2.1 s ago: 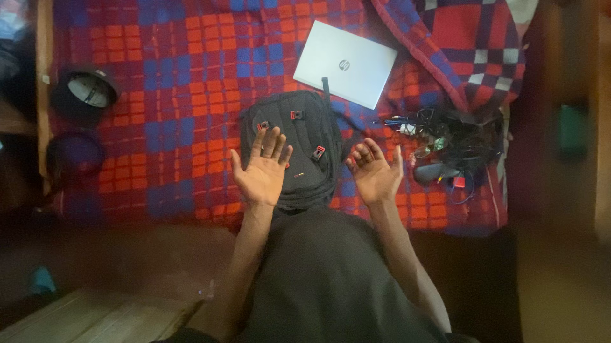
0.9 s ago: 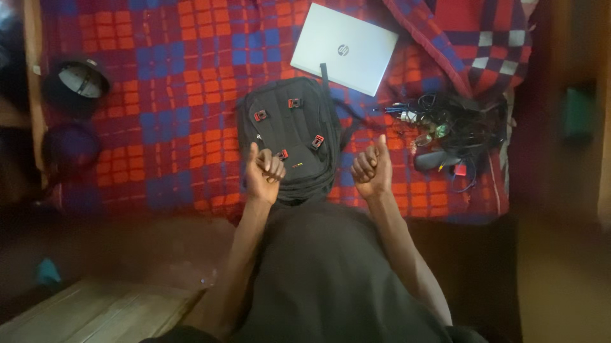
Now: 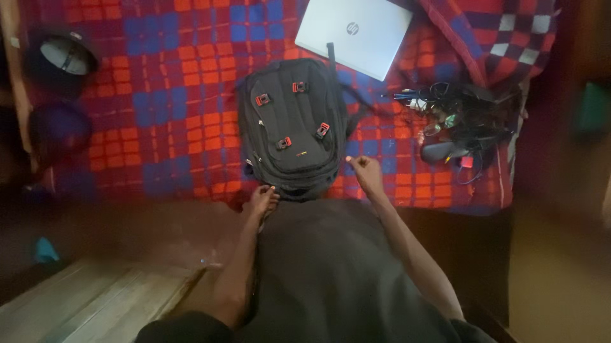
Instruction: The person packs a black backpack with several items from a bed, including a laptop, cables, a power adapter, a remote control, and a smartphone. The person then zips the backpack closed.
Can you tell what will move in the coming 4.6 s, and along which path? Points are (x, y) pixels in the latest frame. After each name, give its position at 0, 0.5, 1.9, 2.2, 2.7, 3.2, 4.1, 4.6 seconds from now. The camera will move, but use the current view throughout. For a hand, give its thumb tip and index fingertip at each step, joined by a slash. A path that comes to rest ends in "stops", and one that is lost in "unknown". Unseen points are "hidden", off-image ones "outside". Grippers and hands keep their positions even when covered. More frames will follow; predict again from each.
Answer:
black backpack with red buckles: (292, 128) (299, 126) (374, 167) (387, 171) (382, 161) (368, 182) (342, 198) (342, 200)
small shiny greenish gadget: (451, 120) (451, 120) (451, 120) (451, 120) (434, 111) (431, 117) (374, 164) (362, 194)
left hand: (275, 184)/(272, 183) (308, 177)/(302, 163) (356, 234)/(362, 193) (365, 192)/(356, 188) (369, 201)/(360, 177) (360, 200)/(359, 182) (332, 175)/(337, 138) (311, 144)/(319, 126)
right hand: (348, 157)/(355, 170) (333, 163)/(344, 156) (380, 196)/(391, 222) (413, 145)/(413, 144) (410, 117)/(428, 103) (421, 118)/(415, 120) (379, 186)/(379, 181) (380, 202)/(373, 199)

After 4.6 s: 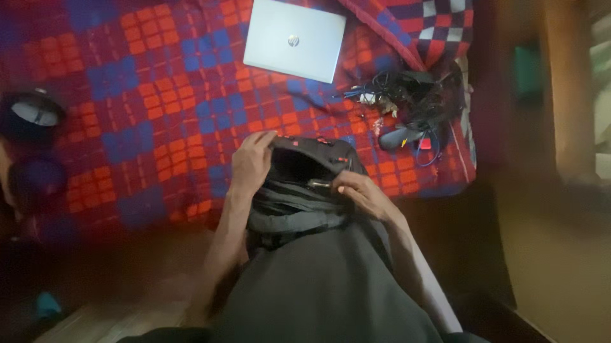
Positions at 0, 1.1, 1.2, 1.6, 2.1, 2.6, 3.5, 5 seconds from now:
black backpack with red buckles: (301, 191) (315, 181) (318, 178) (320, 173) (314, 165) (313, 165) (324, 168) (318, 186)
left hand: (268, 147)/(272, 130) (279, 177)/(279, 161) (282, 178)/(280, 160) (282, 178)/(293, 156) (280, 185)/(295, 163) (283, 183)/(292, 160) (295, 172)/(278, 139) (315, 189)/(303, 152)
right hand: (337, 187)/(334, 187) (320, 176)/(320, 168) (329, 172)/(327, 165) (392, 130)/(389, 125) (376, 113)/(375, 108) (364, 137)/(364, 135) (395, 121)/(410, 137) (313, 152)/(309, 145)

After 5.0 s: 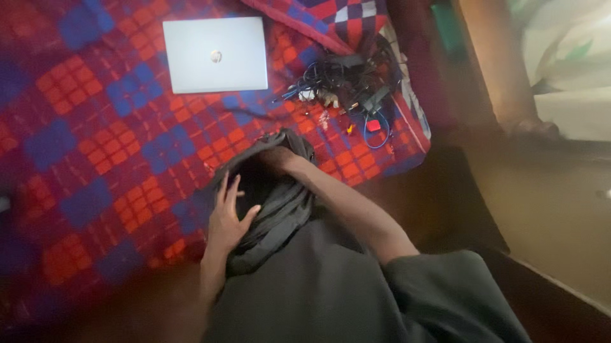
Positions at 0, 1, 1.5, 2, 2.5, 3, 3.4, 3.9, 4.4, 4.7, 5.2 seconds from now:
black backpack with red buckles: (263, 202) (275, 182) (267, 177) (258, 171) (255, 171) (253, 167) (259, 174) (262, 184) (266, 195) (267, 200) (250, 203)
white charger plug: (306, 94) (306, 94) (306, 94) (306, 94) (311, 108) (315, 123) (319, 136) (335, 139) (335, 145) (328, 163) hidden
left hand: (260, 205)/(237, 174) (258, 205)/(249, 188) (253, 211)/(246, 186) (245, 208)/(237, 186) (246, 216)/(236, 194) (238, 202)/(226, 183) (231, 186)/(223, 172) (227, 183)/(221, 170) (225, 178)/(215, 169) (223, 177)/(210, 173) (247, 193)/(187, 166)
right hand: (260, 164)/(256, 158) (370, 114)/(370, 111) (334, 67)/(334, 62) (287, 100)/(284, 97) (289, 89)/(287, 77) (298, 98)/(297, 93) (320, 134)/(317, 125) (338, 141)/(336, 133) (342, 132)/(336, 127) (328, 146)/(320, 149) (259, 181)/(258, 174)

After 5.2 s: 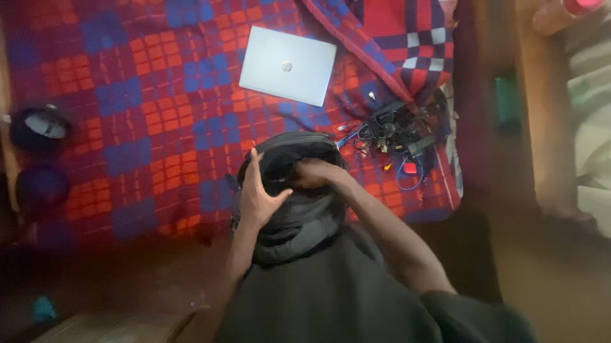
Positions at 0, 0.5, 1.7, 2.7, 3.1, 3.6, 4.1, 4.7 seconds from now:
black backpack with red buckles: (291, 198) (300, 192) (311, 175) (305, 187) (302, 190) (297, 190) (298, 192) (308, 186)
black cable bundle with adapter: (384, 124) (384, 124) (386, 121) (429, 132) (443, 152) (404, 147) (296, 170) hidden
left hand: (290, 189)/(250, 147) (290, 188)/(266, 152) (285, 190)/(273, 160) (292, 194)/(273, 149) (293, 195)/(273, 151) (297, 196)/(270, 149) (299, 199)/(271, 150) (294, 192)/(271, 149)
right hand: (296, 183)/(297, 177) (291, 174)/(289, 163) (365, 140)/(365, 124) (453, 141)/(459, 127) (450, 157)/(486, 138) (441, 159)/(439, 158) (309, 183)/(310, 166) (322, 168)/(320, 162)

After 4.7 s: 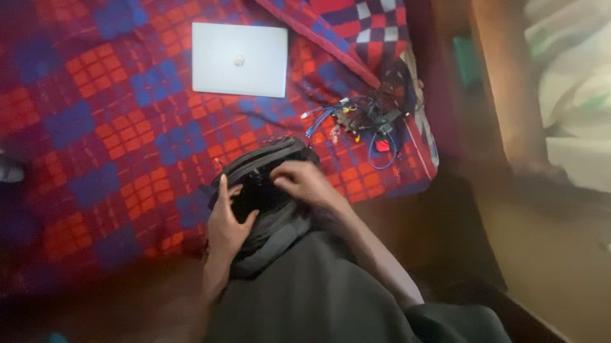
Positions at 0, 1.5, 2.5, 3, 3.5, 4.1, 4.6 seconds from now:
black backpack with red buckles: (267, 205) (273, 193) (252, 217) stops
black power brick with cord: (379, 112) (380, 134) (321, 166) (341, 164) (366, 168) (366, 171) (339, 167)
left hand: (256, 212)/(220, 176) (242, 203)/(224, 187) (276, 137)/(288, 143) (299, 161)/(284, 147) (268, 135)/(280, 130) (260, 122)/(263, 138) (308, 162)/(318, 129)
right hand: (279, 182)/(277, 176) (388, 123)/(388, 117) (319, 177)/(308, 151) (331, 176)/(327, 156) (376, 167)/(356, 142) (387, 171)/(354, 135) (365, 146)/(334, 137)

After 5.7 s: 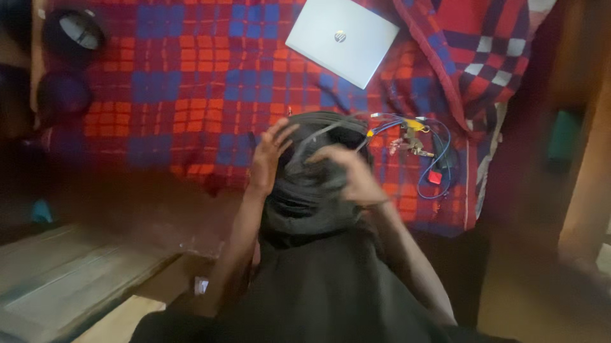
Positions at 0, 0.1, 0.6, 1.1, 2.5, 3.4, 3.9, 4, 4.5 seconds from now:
black backpack with red buckles: (313, 176) (316, 174) (313, 177) (319, 175) (379, 189) (379, 189) (379, 189) (379, 189) (326, 173)
blue network cable: (434, 143) (434, 143) (434, 143) (434, 143) (548, 176) (556, 130) (456, 154) (445, 148) (449, 158)
left hand: (268, 135)/(288, 121) (253, 133)/(283, 118) (307, 156)/(306, 141) (306, 181)/(312, 172) (510, 208)/(539, 177) (468, 123)/(447, 142) (487, 122)/(471, 139) (476, 106)/(475, 124) (351, 190)/(353, 171)
right hand: (322, 194)/(314, 162) (307, 197)/(294, 172) (295, 154)/(295, 143) (356, 178)/(352, 168) outside (552, 188)/outside (429, 172)/(436, 137) (418, 165)/(414, 151) (459, 158)/(441, 174)

